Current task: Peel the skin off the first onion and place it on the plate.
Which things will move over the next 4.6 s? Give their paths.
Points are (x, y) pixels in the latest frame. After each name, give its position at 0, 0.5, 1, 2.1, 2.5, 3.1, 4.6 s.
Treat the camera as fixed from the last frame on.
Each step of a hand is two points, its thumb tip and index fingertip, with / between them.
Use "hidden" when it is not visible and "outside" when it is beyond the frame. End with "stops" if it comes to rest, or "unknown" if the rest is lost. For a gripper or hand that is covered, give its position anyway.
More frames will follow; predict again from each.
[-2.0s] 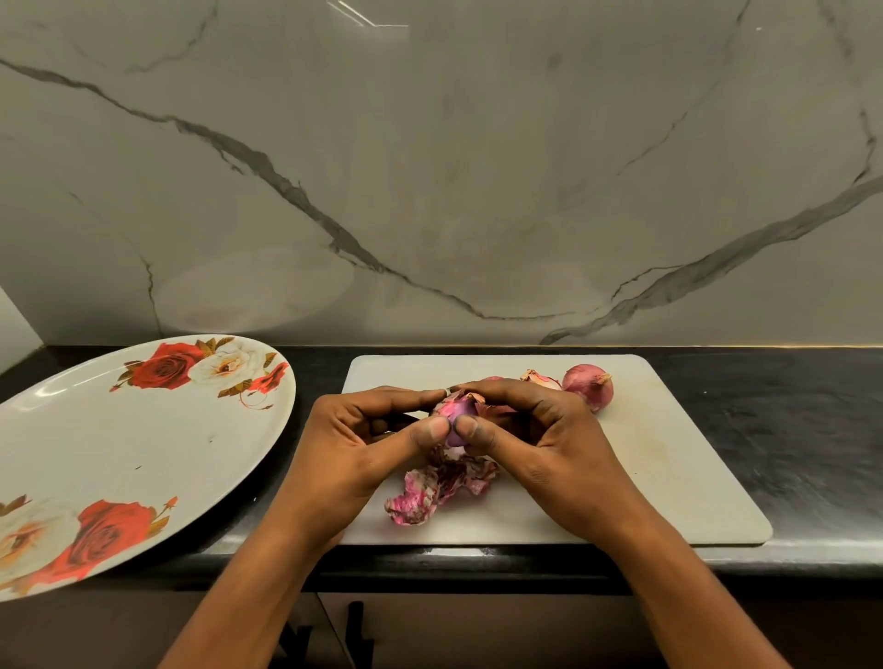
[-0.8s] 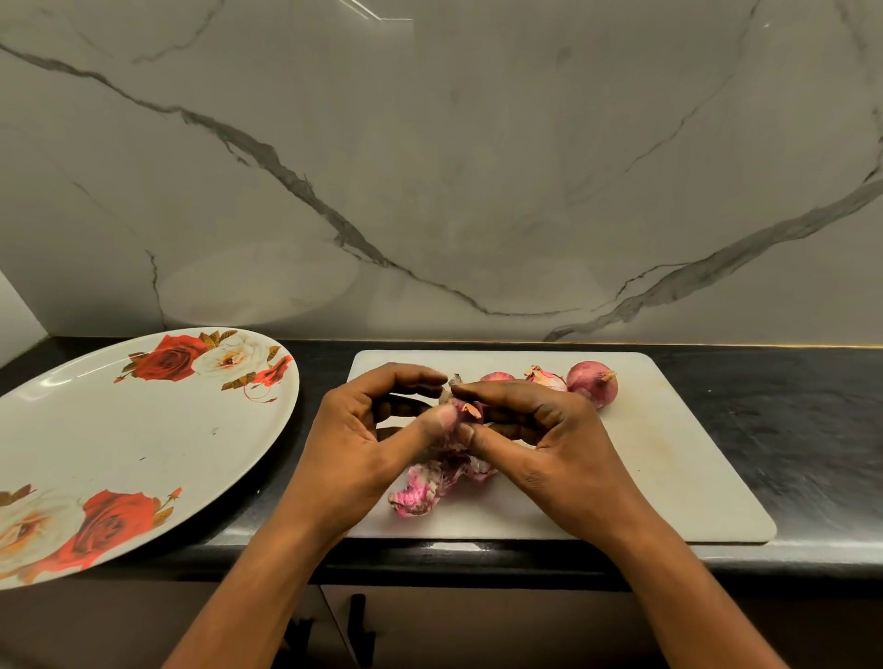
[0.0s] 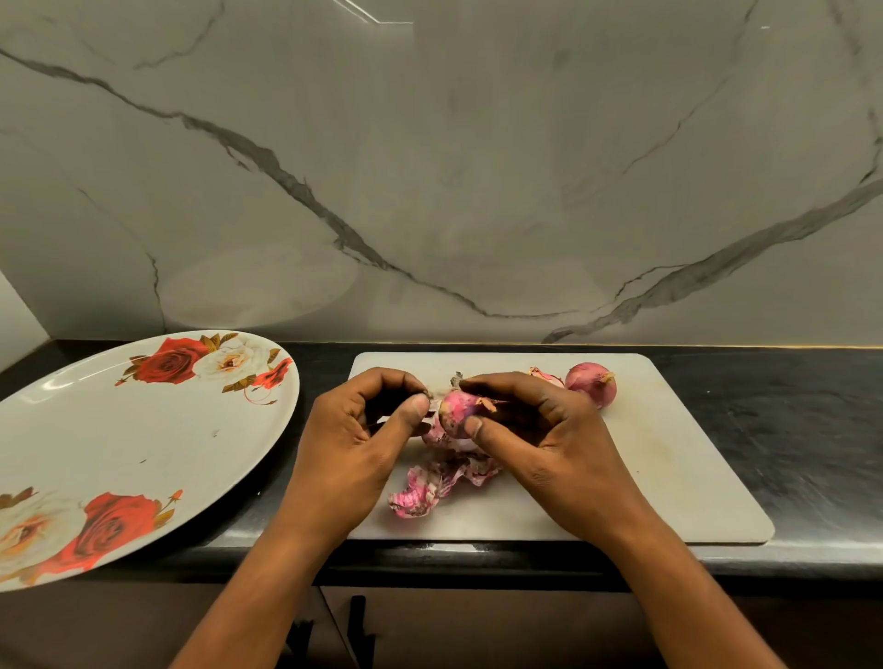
left hand: (424, 403)/(428, 393) (446, 431)/(451, 393) (440, 421)/(442, 402) (435, 423)/(440, 408) (427, 419)/(431, 406) (414, 419)/(436, 404) (441, 420)/(445, 403)
right hand: (471, 423)/(465, 380) (469, 423)/(467, 382) (464, 427)/(465, 386) (463, 436)/(455, 393) (474, 419)/(469, 380) (481, 406)/(470, 374) (469, 430)/(459, 386)

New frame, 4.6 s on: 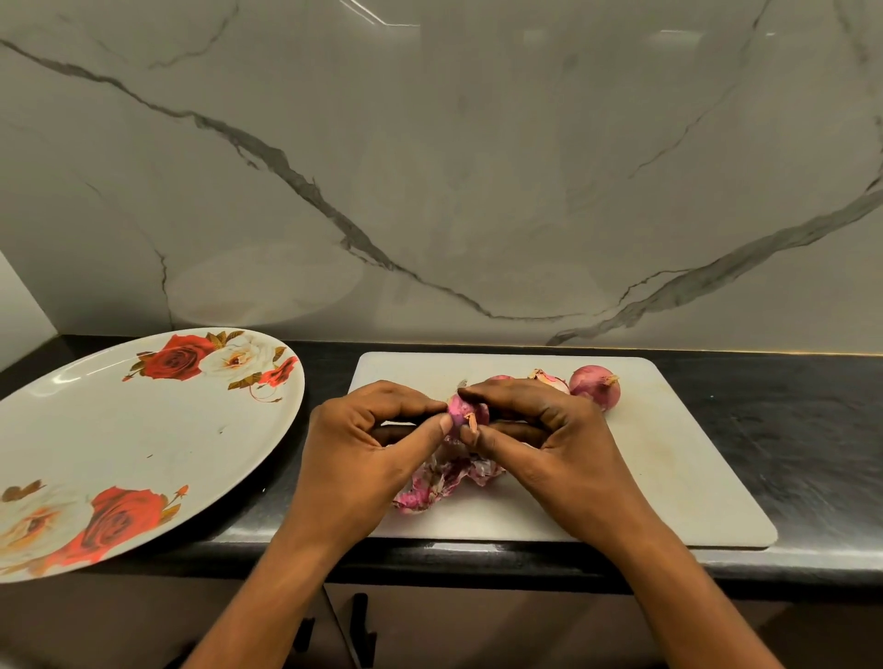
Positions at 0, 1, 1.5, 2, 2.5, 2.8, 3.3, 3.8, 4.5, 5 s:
small red onion: (466, 418) (481, 400) (479, 397) (479, 402) (478, 404) (480, 405) (475, 413) (468, 424) (467, 428) (469, 420)
left hand: (446, 419)/(450, 403) (410, 399)/(416, 391) (406, 393)/(410, 386) (438, 400)/(433, 380) (433, 411)/(441, 392) (430, 424)/(437, 394) (449, 424)/(448, 388) (445, 421)/(449, 397) (447, 414)/(447, 402) (434, 408)/(441, 397)
right hand: (474, 430)/(464, 386) (503, 403)/(491, 376) (502, 403)/(486, 368) (479, 419)/(478, 374) (479, 421)/(472, 378) (479, 427)/(473, 374) (472, 437)/(471, 385) (464, 446)/(455, 388) (459, 449)/(456, 400) (466, 443)/(462, 389)

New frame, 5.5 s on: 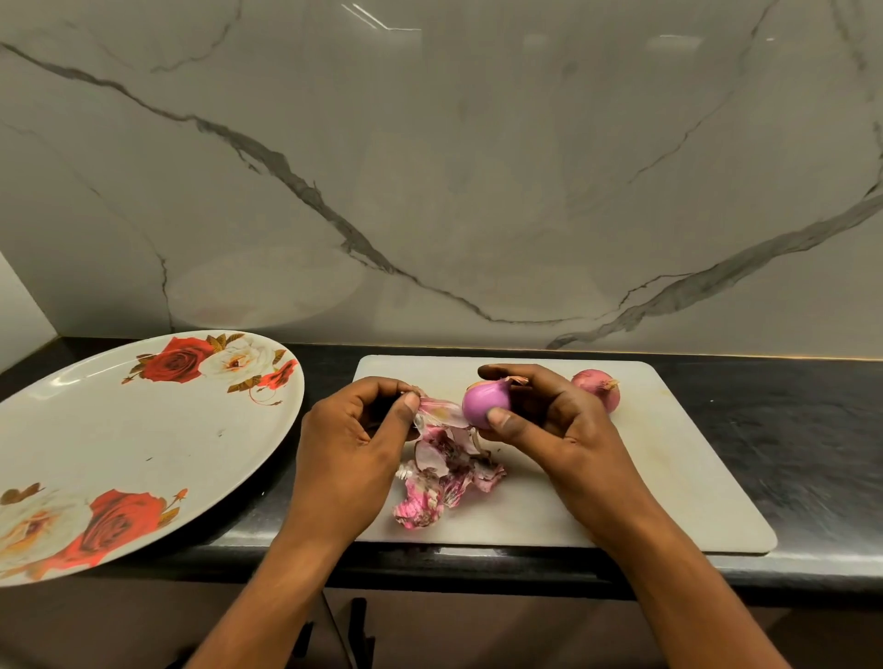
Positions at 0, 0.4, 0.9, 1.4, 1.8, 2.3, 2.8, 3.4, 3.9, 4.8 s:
small red onion: (486, 404) (488, 408) (471, 419) (467, 433) (466, 437) (469, 429) (479, 411) (502, 396) (475, 425) (466, 439)
left hand: (410, 398)/(418, 391) (419, 406)/(419, 392) (437, 418)/(439, 402) (443, 425)/(447, 405) (437, 426)/(443, 413) (434, 418)/(439, 404) (432, 416)/(436, 407) (419, 405)/(420, 397) (428, 419)/(437, 403) (443, 433)/(450, 420)
right hand: (489, 418)/(484, 374) (500, 424)/(490, 383) (472, 440)/(466, 389) (469, 451)/(456, 400) (470, 455)/(456, 404) (472, 448)/(464, 396) (488, 431)/(479, 383) (527, 400)/(508, 361) (479, 433)/(479, 398) (473, 445)/(454, 405)

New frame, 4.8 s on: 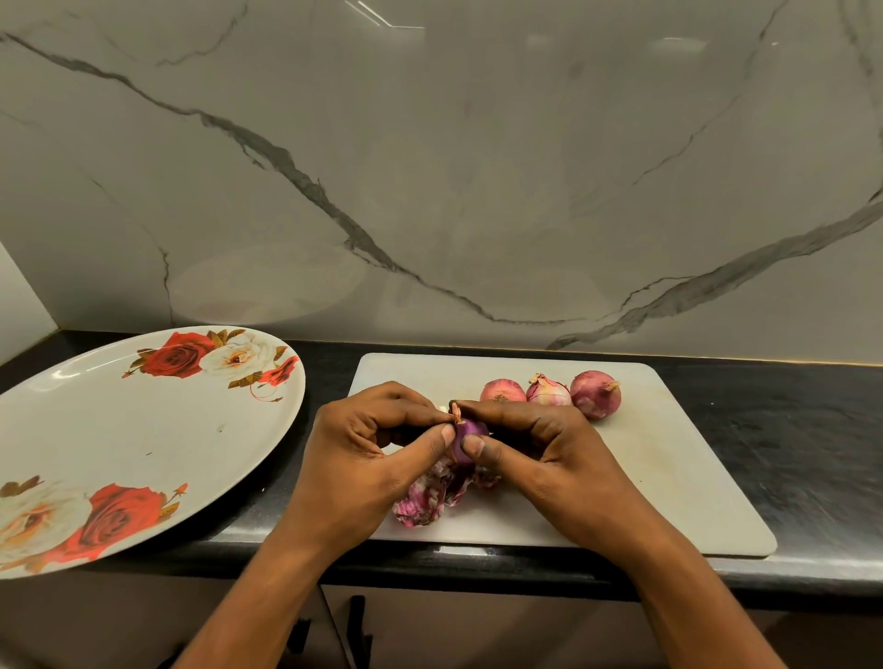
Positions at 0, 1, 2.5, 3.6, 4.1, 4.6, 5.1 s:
small red onion: (468, 439) (468, 431) (495, 403) (469, 422) (468, 422) (469, 424) (488, 406)
left hand: (445, 431)/(452, 419) (446, 419)/(452, 410) (431, 408)/(428, 393) (447, 430)/(451, 409) (449, 431)/(450, 410) (444, 422)/(445, 416) (445, 429)/(445, 410)
right hand: (475, 444)/(456, 404) (479, 435)/(462, 394) (515, 398)/(495, 374) (485, 431)/(473, 391) (484, 433)/(472, 393) (484, 431)/(471, 391) (513, 405)/(493, 381)

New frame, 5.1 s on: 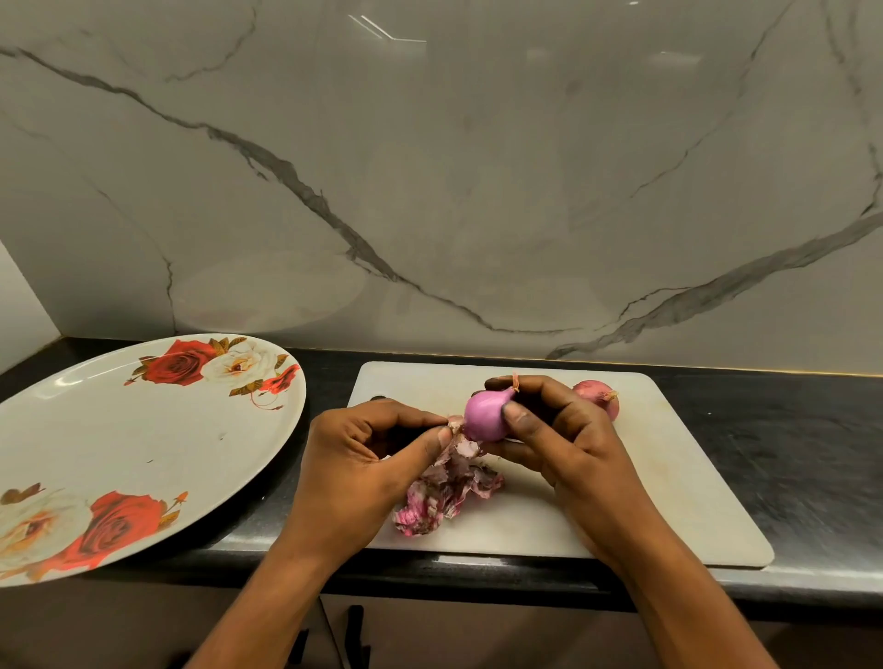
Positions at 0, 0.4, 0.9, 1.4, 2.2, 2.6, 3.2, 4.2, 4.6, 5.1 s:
small red onion: (487, 415) (483, 422) (481, 421) (485, 418) (478, 431) stops
left hand: (444, 438)/(444, 419) (468, 458)/(463, 400) (446, 439)/(453, 424) (432, 422)/(439, 408) (451, 435)/(451, 414) (436, 423)/(443, 420) (444, 428)/(448, 417) (430, 419)/(438, 413) (449, 429)/(449, 411) (429, 410)/(435, 411)
right hand: (511, 415)/(492, 391) (484, 439)/(483, 399) (485, 440)/(490, 401) (492, 431)/(480, 387) (489, 425)/(473, 401) (488, 427)/(472, 402) (479, 447)/(468, 402) (479, 461)/(471, 402) stops

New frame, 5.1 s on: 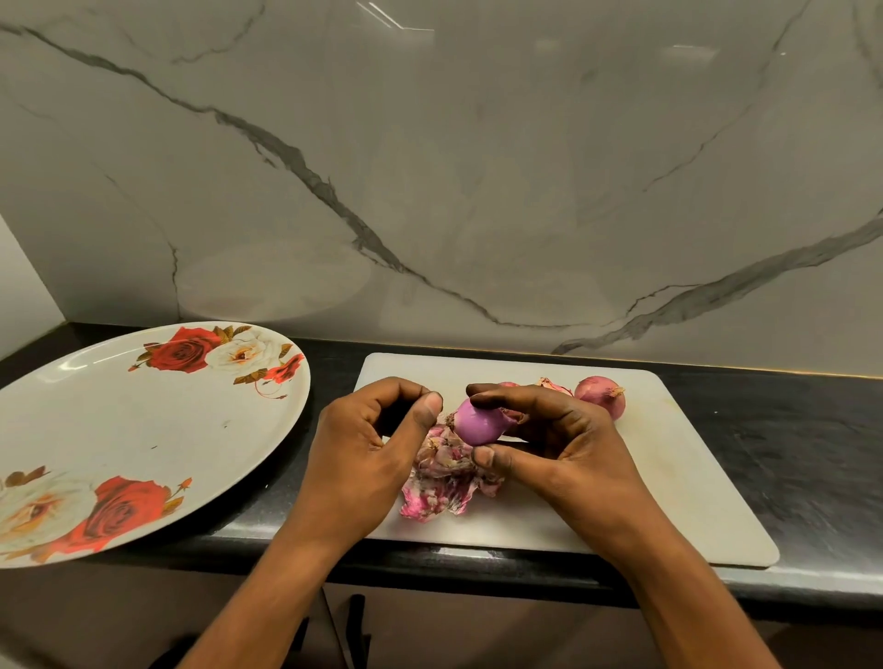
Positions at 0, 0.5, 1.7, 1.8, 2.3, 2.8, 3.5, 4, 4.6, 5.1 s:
small red onion: (479, 422) (479, 426) (482, 422) (481, 422) (481, 427) (489, 418) (492, 410) (463, 418) stops
left hand: (435, 403)/(441, 404) (448, 419)/(449, 422) (442, 417)/(450, 417) (441, 414)/(450, 413) (447, 430)/(453, 425) (441, 419)/(448, 421) (446, 424)/(448, 387) (468, 446)/(464, 381) (471, 452)/(464, 392) (472, 450)/(468, 390)
right hand: (484, 461)/(478, 402) (481, 457)/(485, 387) (482, 457)/(484, 403) (482, 455)/(486, 401) (481, 462)/(483, 410) (488, 454)/(493, 399) (489, 440)/(498, 385) (493, 429)/(479, 389) (511, 420)/(498, 413) (513, 417)/(498, 409)

